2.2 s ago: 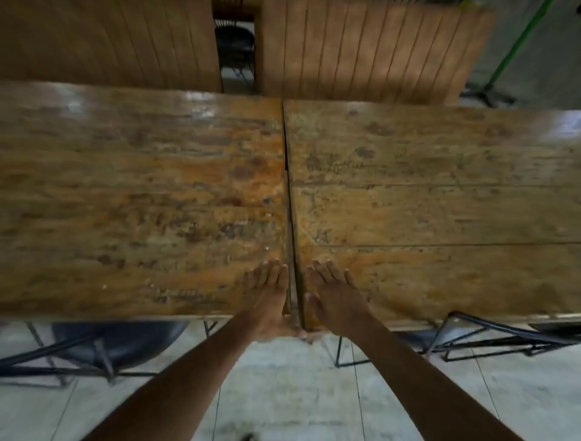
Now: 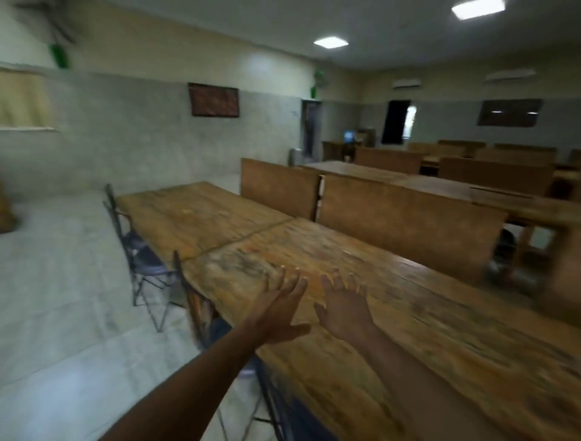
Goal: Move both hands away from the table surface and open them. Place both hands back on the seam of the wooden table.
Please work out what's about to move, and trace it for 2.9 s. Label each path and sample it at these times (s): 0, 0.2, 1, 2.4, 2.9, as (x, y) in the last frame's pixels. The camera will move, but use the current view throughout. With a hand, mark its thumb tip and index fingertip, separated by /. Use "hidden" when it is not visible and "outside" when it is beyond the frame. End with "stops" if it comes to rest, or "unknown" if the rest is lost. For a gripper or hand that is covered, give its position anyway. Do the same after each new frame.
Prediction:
left hand: (317, 329)/(312, 278) (252, 290)/(244, 252) (128, 236)/(133, 219) (166, 272)/(192, 250) (170, 271)/(196, 250)
right hand: (314, 302)/(324, 272) (258, 272)/(264, 254) (142, 234)/(154, 228) (190, 256)/(199, 253) (192, 258)/(201, 253)

